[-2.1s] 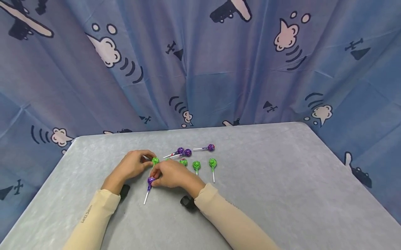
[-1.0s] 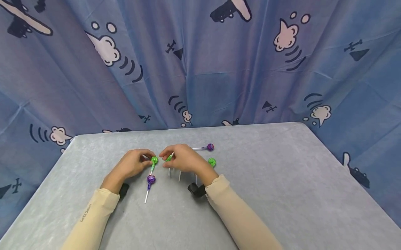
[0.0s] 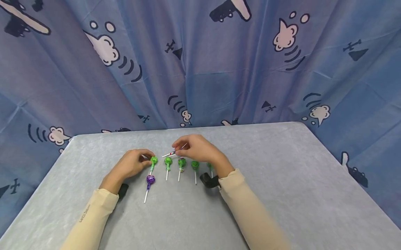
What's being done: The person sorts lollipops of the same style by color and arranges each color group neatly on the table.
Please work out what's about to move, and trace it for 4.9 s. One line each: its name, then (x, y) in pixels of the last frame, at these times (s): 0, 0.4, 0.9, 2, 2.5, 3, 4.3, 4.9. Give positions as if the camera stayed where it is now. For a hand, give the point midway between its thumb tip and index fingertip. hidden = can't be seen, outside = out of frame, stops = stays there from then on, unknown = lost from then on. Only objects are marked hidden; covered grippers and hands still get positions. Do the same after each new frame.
purple lollipop: (205, 148) (205, 148) (205, 147) (209, 146) (212, 147) (215, 148) (216, 148) (219, 149)
right hand: (182, 151) (211, 142) (214, 145) (218, 145) (222, 144) stops

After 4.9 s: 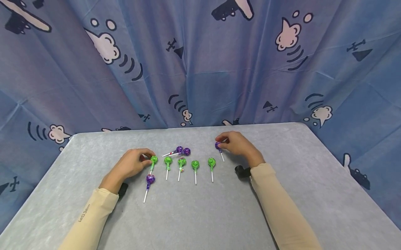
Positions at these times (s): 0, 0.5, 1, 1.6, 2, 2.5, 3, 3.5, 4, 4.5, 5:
purple lollipop: (220, 149) (220, 149) (219, 150) (220, 150) (221, 148) (220, 144) (217, 145) (209, 147) (200, 151) (193, 155) (188, 159)
right hand: (224, 143) (225, 144) (225, 144) (225, 145) (226, 142) (225, 139) (223, 140) (216, 142) (207, 147) (199, 152) (194, 155)

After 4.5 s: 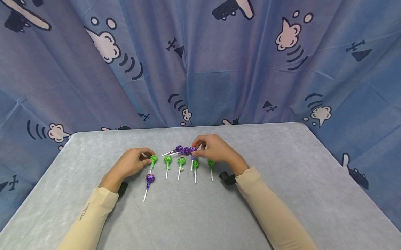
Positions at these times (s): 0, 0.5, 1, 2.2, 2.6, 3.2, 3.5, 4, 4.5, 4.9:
purple lollipop: (193, 155) (187, 158) (180, 164) (166, 183) stops
right hand: (199, 151) (194, 154) (187, 160) (174, 178) (174, 179) (173, 180) (173, 180) (173, 180) (175, 174) (189, 151)

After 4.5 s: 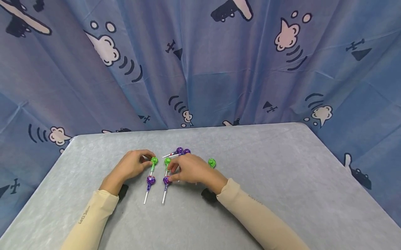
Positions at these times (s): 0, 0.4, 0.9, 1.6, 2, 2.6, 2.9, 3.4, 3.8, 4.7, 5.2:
purple lollipop: (184, 153) (184, 153) (182, 154) (184, 156) (187, 153) (188, 159) (188, 159) (190, 161) (190, 157) (196, 151) (200, 153)
right hand: (176, 175) (190, 153) (193, 151) (193, 154) (196, 153) (196, 155) (196, 155) (198, 156) (199, 155) (206, 150) (209, 149)

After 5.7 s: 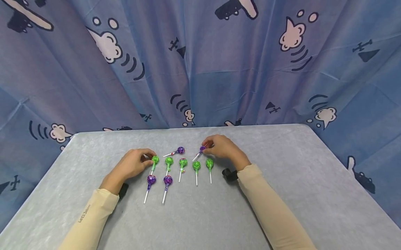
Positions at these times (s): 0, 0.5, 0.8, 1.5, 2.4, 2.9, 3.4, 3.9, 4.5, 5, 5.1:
purple lollipop: (200, 153) (203, 151) (205, 150) (203, 152) (195, 154) (204, 153) (200, 153) (201, 151) (191, 154) (189, 157) (188, 160)
right hand: (210, 149) (211, 146) (213, 146) (210, 148) (201, 149) (209, 148) (205, 149) (206, 147) (197, 149) (195, 153) (196, 155)

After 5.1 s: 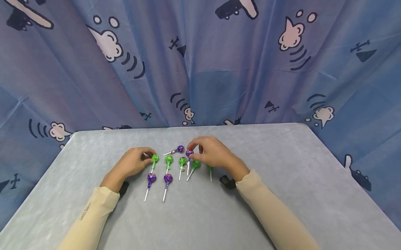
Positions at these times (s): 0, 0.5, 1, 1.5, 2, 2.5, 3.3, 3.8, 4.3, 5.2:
purple lollipop: (189, 158) (190, 163) (187, 170) (185, 179) (188, 183) (185, 180) (179, 186) stops
right hand: (196, 154) (196, 159) (193, 165) (192, 174) (194, 178) (191, 175) (189, 182) (189, 181) (189, 180) (185, 145)

